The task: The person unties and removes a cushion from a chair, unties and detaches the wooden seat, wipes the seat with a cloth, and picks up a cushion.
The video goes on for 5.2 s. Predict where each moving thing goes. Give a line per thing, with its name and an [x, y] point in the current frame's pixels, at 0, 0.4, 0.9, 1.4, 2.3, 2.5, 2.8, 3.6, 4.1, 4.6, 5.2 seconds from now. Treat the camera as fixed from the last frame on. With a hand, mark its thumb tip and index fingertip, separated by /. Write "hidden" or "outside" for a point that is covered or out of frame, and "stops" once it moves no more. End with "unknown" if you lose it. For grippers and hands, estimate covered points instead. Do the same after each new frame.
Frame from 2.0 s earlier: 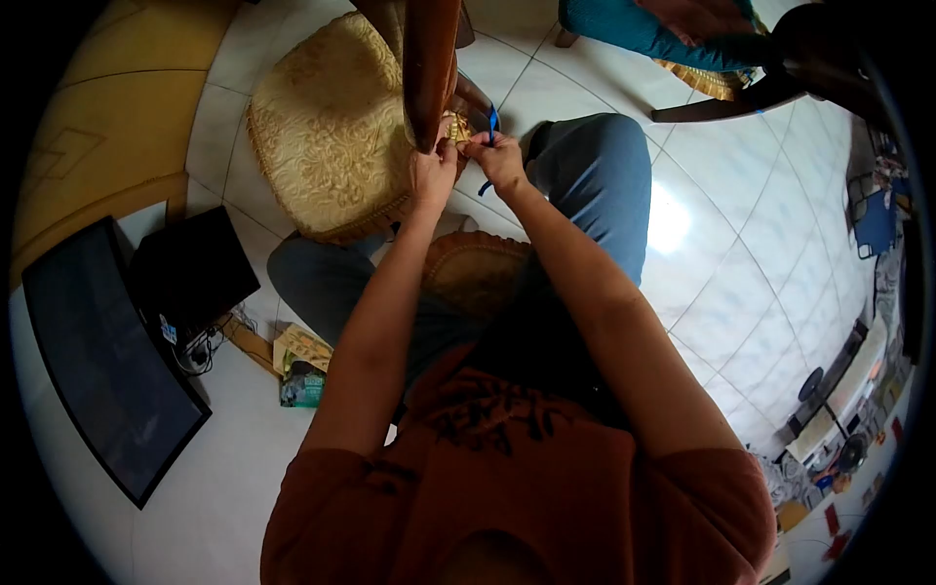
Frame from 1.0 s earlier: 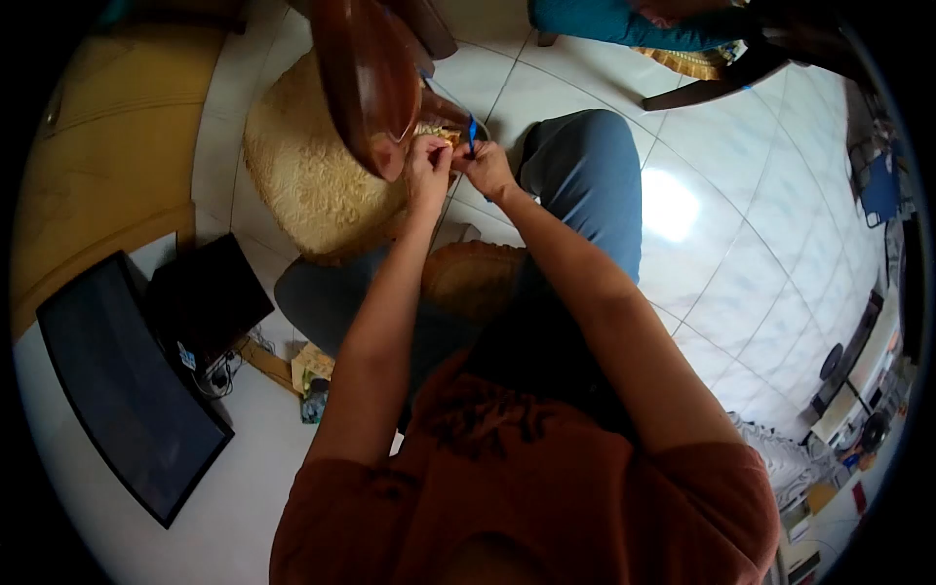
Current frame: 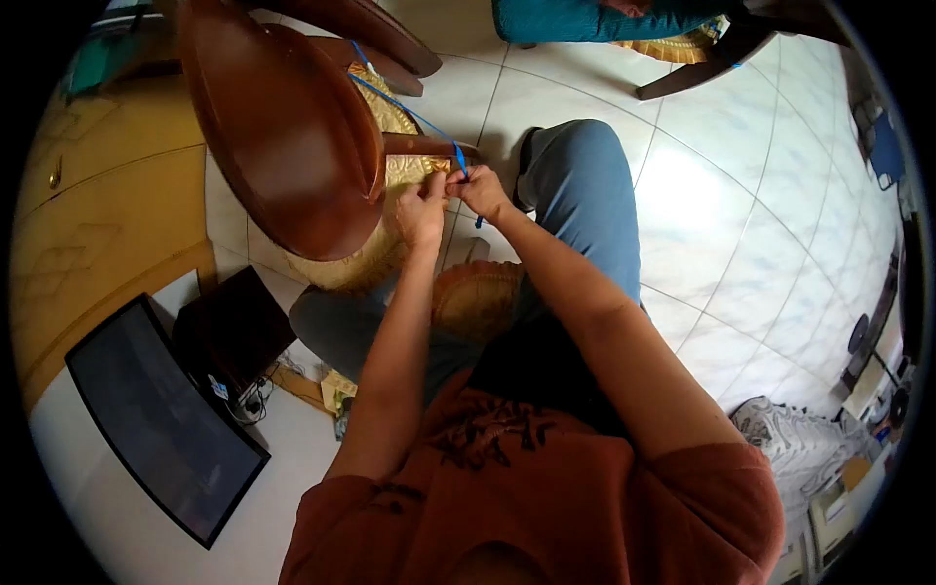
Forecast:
blue ribbon tie: [458, 154] [459, 152] [458, 150] [455, 141] [458, 159] [458, 164] [468, 205] hidden hidden hidden hidden
left hand: [433, 177]/[428, 188] [432, 177]/[440, 178] [436, 180]/[446, 177] [430, 169]/[440, 167] [439, 168]/[450, 173] [439, 165]/[446, 168] [435, 166]/[444, 168] [430, 169]/[434, 166] [449, 178]/[458, 181] [435, 183]/[441, 179] [442, 175]/[447, 172]
right hand: [446, 192]/[449, 189] [450, 174]/[458, 179] [448, 175]/[454, 176] [473, 148]/[476, 150] [465, 217]/[463, 210] [492, 171]/[490, 169] [459, 168]/[464, 167] [463, 153]/[461, 156] [451, 173]/[457, 169] [447, 174]/[457, 172] [454, 192]/[462, 186]

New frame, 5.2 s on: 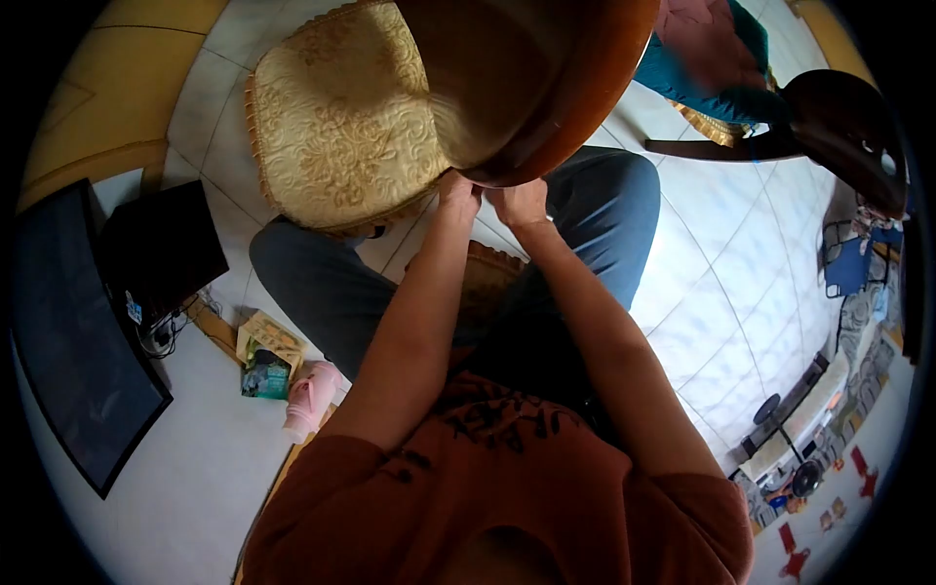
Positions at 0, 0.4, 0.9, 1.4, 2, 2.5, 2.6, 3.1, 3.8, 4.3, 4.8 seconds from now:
right hand: [495, 167]/[501, 165] [486, 187]/[490, 182] [505, 162]/[509, 156] [497, 150]/[499, 151] [494, 141]/[496, 155] [499, 151]/[499, 160] [500, 150]/[499, 160] [494, 138]/[493, 147] [507, 143]/[507, 150] [489, 163]/[493, 155] [510, 90]/[513, 70]

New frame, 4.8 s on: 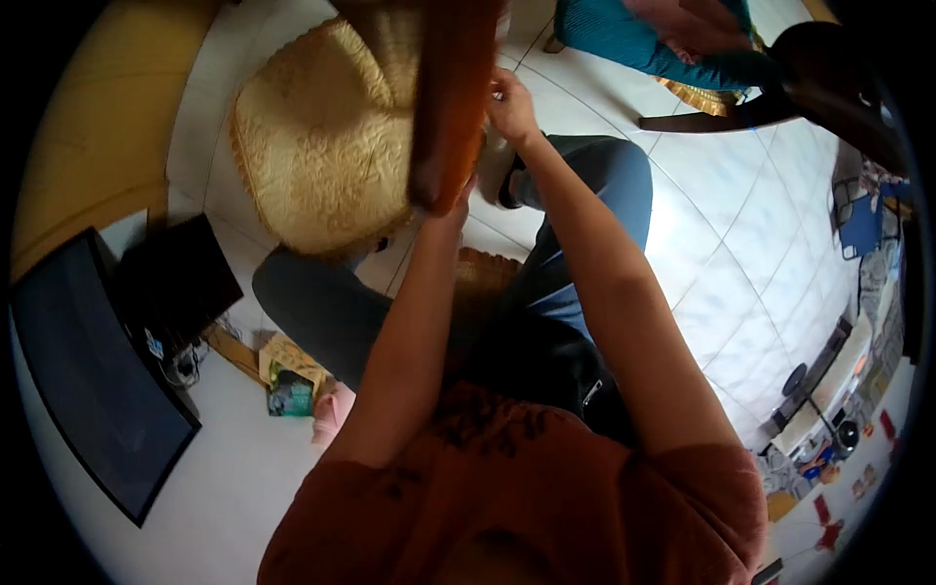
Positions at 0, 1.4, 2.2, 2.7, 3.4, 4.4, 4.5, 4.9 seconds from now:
left hand: [454, 161]/[458, 152] [456, 143]/[463, 146] [465, 157]/[474, 158] [462, 165]/[475, 165] [467, 166]/[472, 169] [459, 168]/[463, 164] [458, 167]/[462, 163] [456, 170]/[461, 173]
right hand: [479, 90]/[479, 70] [496, 162]/[496, 148] [504, 190]/[506, 182] [470, 198]/[469, 192] [476, 212]/[475, 204] [480, 171]/[483, 173] [477, 171]/[478, 173] [483, 172]/[487, 174]

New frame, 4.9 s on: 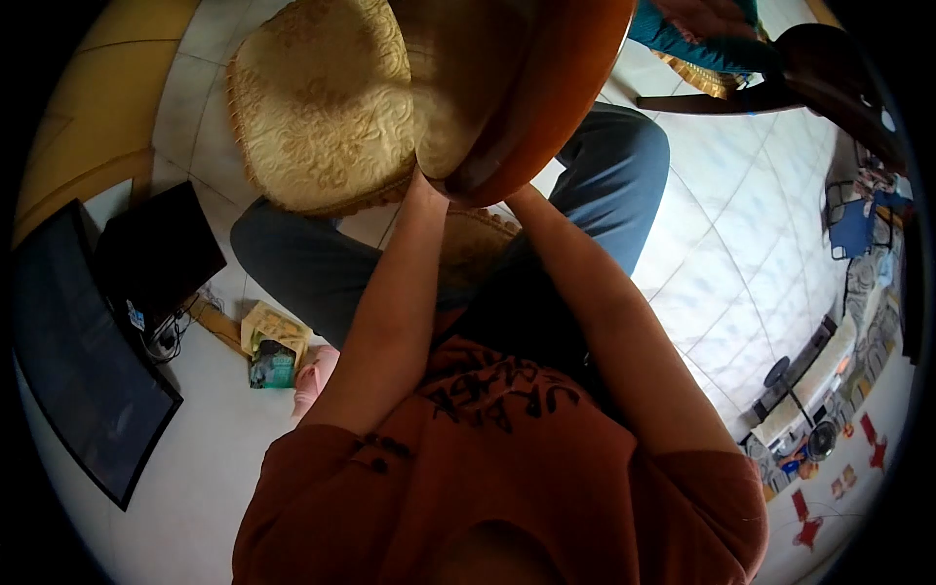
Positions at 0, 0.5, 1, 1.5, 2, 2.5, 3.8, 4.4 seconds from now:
left hand: [453, 128]/[459, 132] [442, 121]/[451, 123] [459, 122]/[459, 123] [453, 132]/[463, 115] [465, 136]/[474, 117] [469, 131]/[474, 124] [464, 129]/[470, 122] [457, 131]/[462, 124]

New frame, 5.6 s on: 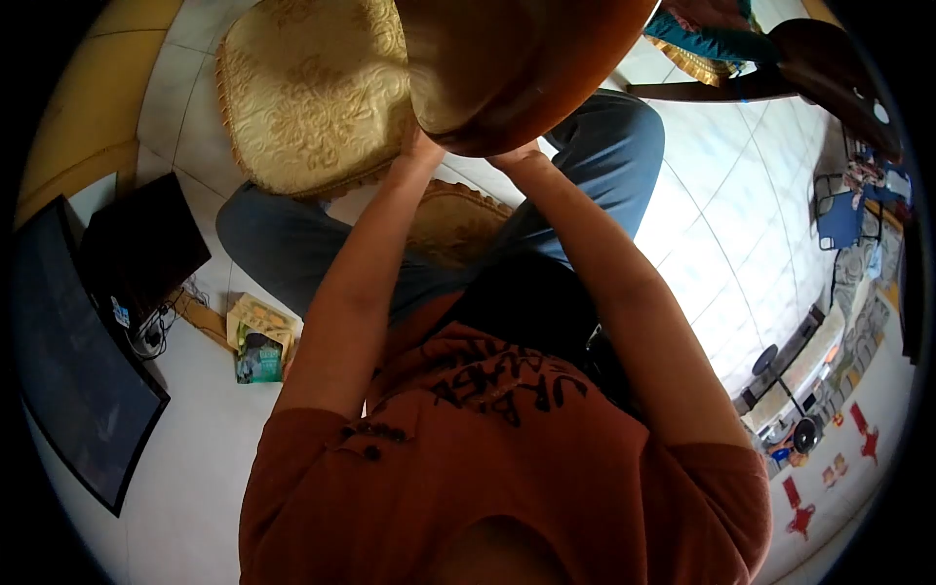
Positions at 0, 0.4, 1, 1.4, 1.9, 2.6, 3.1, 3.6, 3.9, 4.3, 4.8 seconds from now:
blue ribbon tie: hidden hidden hidden hidden hidden hidden hidden hidden [471, 99] [467, 148] [472, 129]
left hand: [448, 107]/[453, 97] [452, 103]/[455, 97] [463, 109]/[464, 100] [452, 116]/[455, 108] [458, 107]/[464, 97] [462, 106]/[466, 97] [465, 106]/[470, 96] [458, 117]/[460, 111] [452, 111]/[455, 108] [436, 118]/[442, 116] [426, 126]/[431, 129]
right hand: [478, 116]/[469, 108] [493, 122]/[490, 109] [475, 109]/[473, 109] [453, 118]/[448, 123] [475, 105]/[477, 112] [475, 103]/[474, 106] [477, 97]/[476, 102] [478, 102]/[480, 105] [472, 106]/[475, 109] [468, 108]/[472, 111] [474, 104]/[478, 104]

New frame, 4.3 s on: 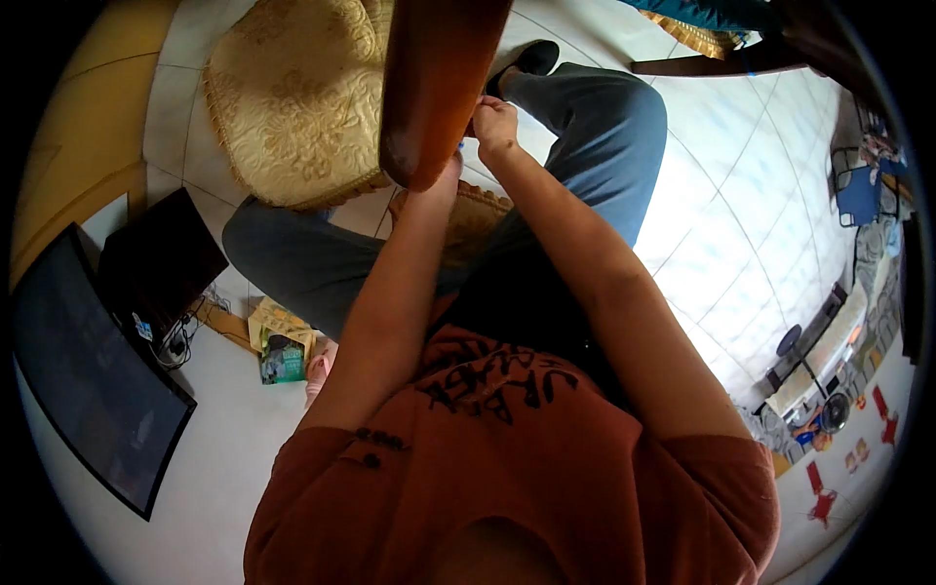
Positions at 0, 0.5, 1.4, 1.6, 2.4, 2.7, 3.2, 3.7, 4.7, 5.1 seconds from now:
blue ribbon tie: [462, 143] [465, 124] [470, 86] [467, 90] hidden hidden hidden hidden [469, 91] [471, 94]
left hand: [430, 115]/[435, 112] [422, 123]/[427, 126] [436, 104]/[446, 108] [433, 97]/[440, 101] [464, 115]/[462, 128] [468, 120]/[466, 132] [466, 117]/[462, 130] [440, 103]/[444, 110] [433, 120]/[443, 118] [441, 109]/[442, 111]
right hand: [457, 103]/[461, 106] [462, 99]/[466, 99] [458, 114]/[462, 112] [467, 109]/[470, 108] [371, 137]/[371, 94] [356, 122]/[336, 80] [403, 140]/[385, 110] [452, 110]/[460, 112] [453, 117]/[462, 115] [464, 110]/[467, 112]

